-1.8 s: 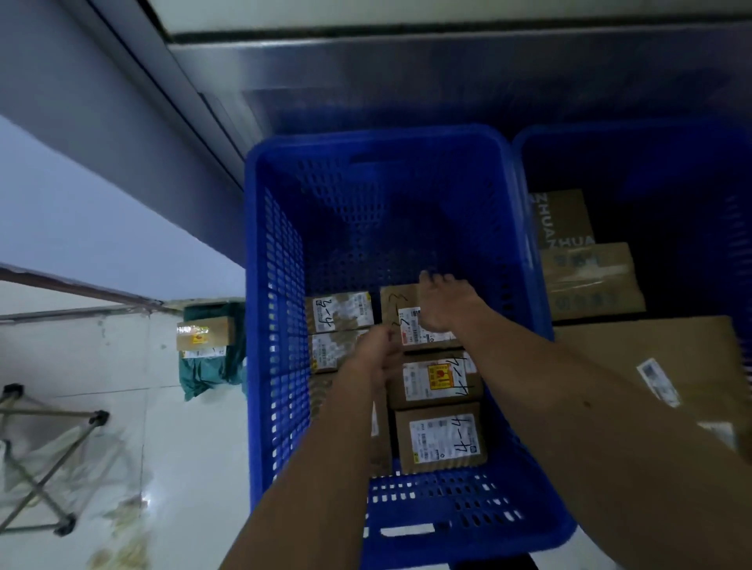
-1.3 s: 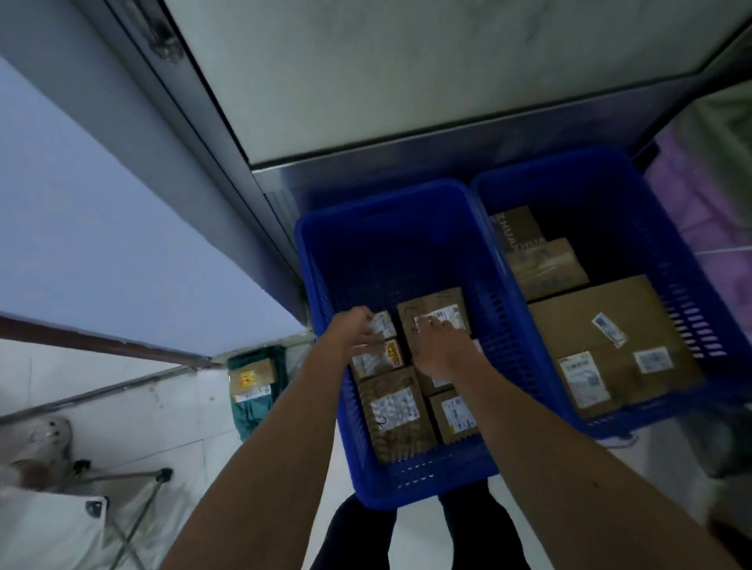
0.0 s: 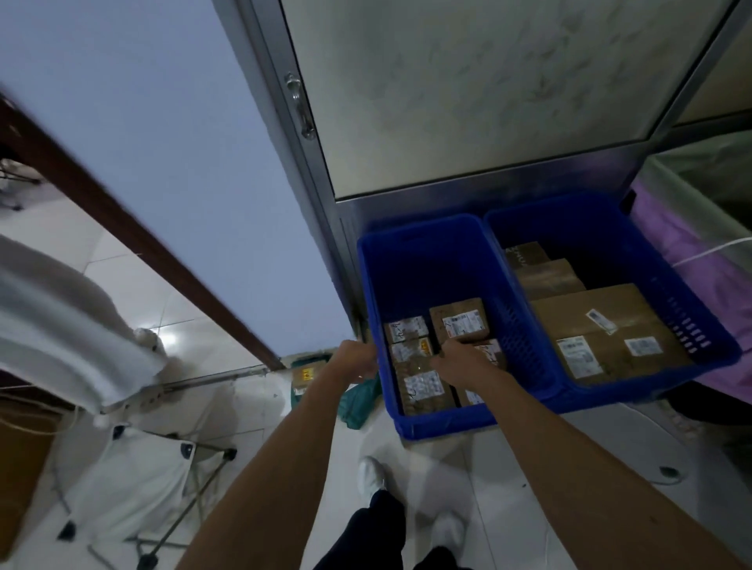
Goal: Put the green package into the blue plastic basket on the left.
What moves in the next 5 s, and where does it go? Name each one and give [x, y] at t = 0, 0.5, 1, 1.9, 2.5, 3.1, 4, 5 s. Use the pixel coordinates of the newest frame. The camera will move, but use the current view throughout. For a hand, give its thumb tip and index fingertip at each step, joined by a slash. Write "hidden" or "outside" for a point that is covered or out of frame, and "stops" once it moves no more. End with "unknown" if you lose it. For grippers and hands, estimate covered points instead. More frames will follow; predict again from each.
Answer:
green package with yellow sticker marked 3-2: [360, 401] [360, 401] [360, 401] [365, 389] [360, 393] [328, 359] [385, 235] [393, 254]
left hand: [373, 350]/[376, 355] [289, 367]/[290, 366] [276, 382]/[281, 382] [346, 396]/[344, 388] [343, 401]/[345, 397] [313, 375]/[319, 374] [368, 286]/[385, 256] [402, 255]/[396, 262]
right hand: [431, 358]/[440, 355] [354, 364]/[366, 363] [330, 400]/[341, 405] [356, 402]/[362, 408] [347, 393]/[354, 406] [310, 357]/[319, 372] [371, 246]/[395, 266] [413, 247]/[425, 237]

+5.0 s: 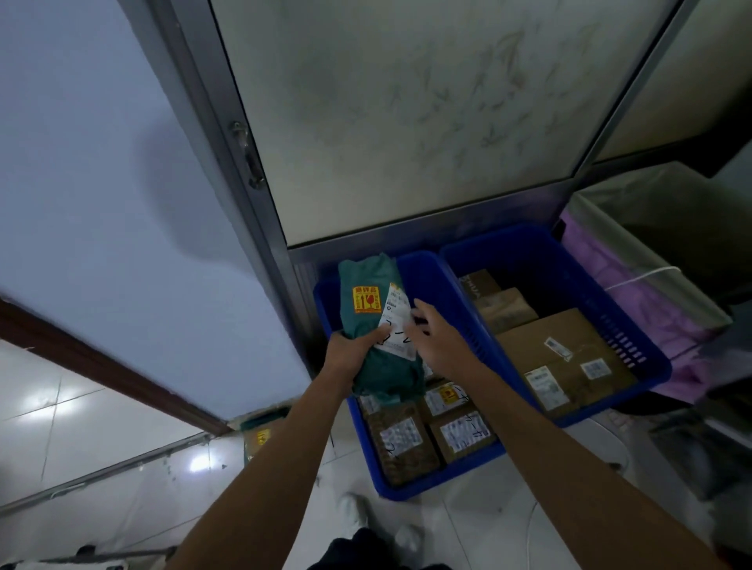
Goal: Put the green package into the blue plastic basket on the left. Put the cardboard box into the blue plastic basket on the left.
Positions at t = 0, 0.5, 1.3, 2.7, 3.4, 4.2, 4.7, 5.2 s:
green package with yellow sticker marked 3-2: [380, 327] [404, 302] [442, 374] [426, 448] stops
left hand: [391, 329]/[379, 331] [405, 288]/[408, 296] [411, 380]/[372, 365] [405, 467]/[397, 451] [433, 401]/[400, 378] [327, 386]/[299, 388] [236, 438]/[224, 446] [255, 448]/[250, 450]
right hand: [403, 320]/[410, 302] [412, 290]/[403, 303] [472, 386]/[459, 359] [443, 442]/[439, 422] [463, 390]/[453, 371] [403, 371]/[403, 361] [325, 458]/[334, 460] [308, 454]/[317, 452]

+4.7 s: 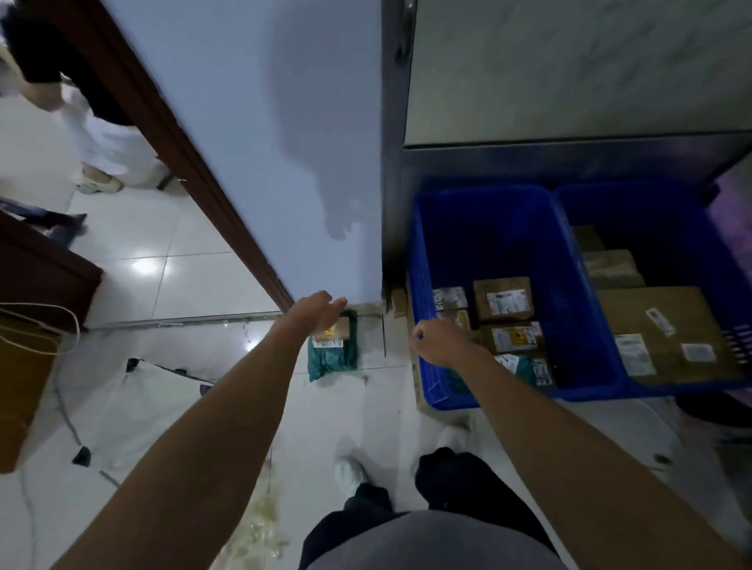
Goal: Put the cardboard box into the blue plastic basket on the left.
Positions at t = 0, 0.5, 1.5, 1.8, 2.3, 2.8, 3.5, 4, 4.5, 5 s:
small narrow cardboard box: [399, 302] [399, 302] [398, 302] [398, 311] [399, 310] [400, 307] [383, 334] [362, 298] [392, 244] [471, 220]
left hand: [343, 298]/[326, 305] [343, 320]/[335, 323] [383, 315]/[384, 310] [381, 320]/[377, 314] [391, 321]/[396, 310] [402, 322]/[397, 308] [371, 319]/[374, 317] [357, 266]/[350, 269] [371, 208]/[359, 214] [452, 169]/[446, 187]
right hand: [416, 337]/[420, 344] [388, 339]/[393, 342] [391, 317]/[398, 300] [388, 332]/[397, 312] [396, 323]/[405, 326] [403, 326]/[403, 333] [403, 342]/[393, 348] [380, 306]/[374, 311] [415, 266]/[416, 265] [481, 252]/[519, 207]

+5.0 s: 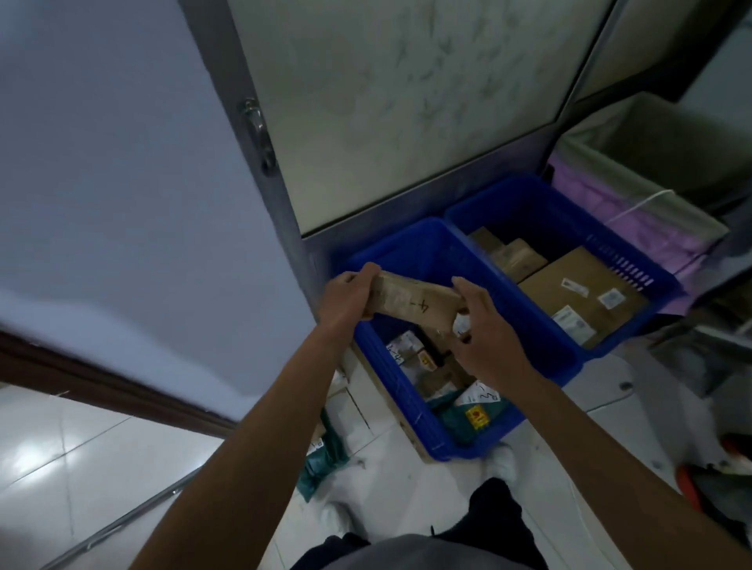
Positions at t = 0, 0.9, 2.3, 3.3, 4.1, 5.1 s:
small narrow cardboard box: [414, 301] [451, 288] [423, 358] stops
left hand: [374, 262]/[376, 279] [435, 297]/[407, 279] [417, 380]/[403, 358] [427, 344]/[403, 343] [282, 463]/[271, 473] [298, 451]/[292, 453]
right hand: [440, 330]/[453, 276] [475, 274]/[471, 273] [445, 355]/[448, 358] [484, 320]/[494, 323] [346, 400]/[359, 398] [316, 437]/[321, 427]

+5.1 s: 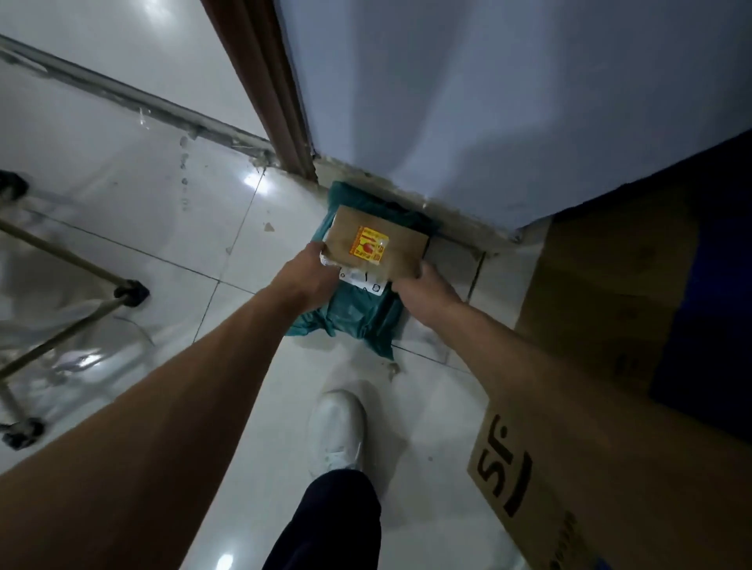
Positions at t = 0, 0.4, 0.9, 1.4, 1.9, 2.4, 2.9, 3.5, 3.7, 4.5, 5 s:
small cardboard box with yellow sticker: [375, 244] [377, 266] [541, 324] hidden hidden hidden hidden hidden outside outside outside
left hand: [347, 266]/[334, 253] [309, 293]/[324, 271] [389, 457]/[423, 358] unknown
right hand: [396, 279]/[414, 270] [413, 296]/[419, 286] outside/[666, 361] unknown

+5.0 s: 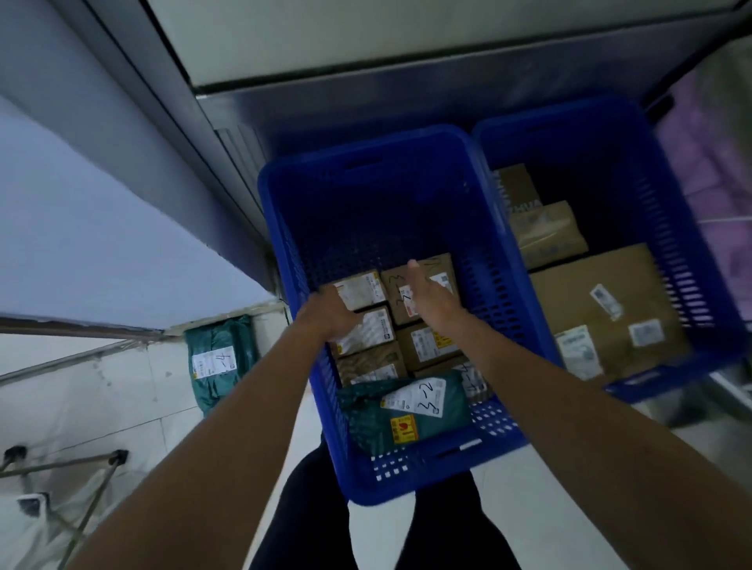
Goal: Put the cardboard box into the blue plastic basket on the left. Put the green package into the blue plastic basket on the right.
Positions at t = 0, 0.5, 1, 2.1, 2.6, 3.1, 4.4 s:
green package with white label marked 2-4: [221, 361] [221, 361] [221, 361] [221, 361] [216, 367] [222, 369] [171, 479]
left hand: [351, 312]/[328, 292] [298, 313]/[283, 314] [214, 411]/[201, 373] [158, 414]/[164, 413] [208, 391]/[204, 385] [219, 381]/[217, 378] [90, 554]/[100, 504]
right hand: [408, 255]/[404, 285] [456, 333]/[440, 344] [397, 441]/[409, 423] [240, 398]/[238, 408] [227, 382]/[241, 368] [231, 380]/[245, 372] [215, 547]/[221, 496]

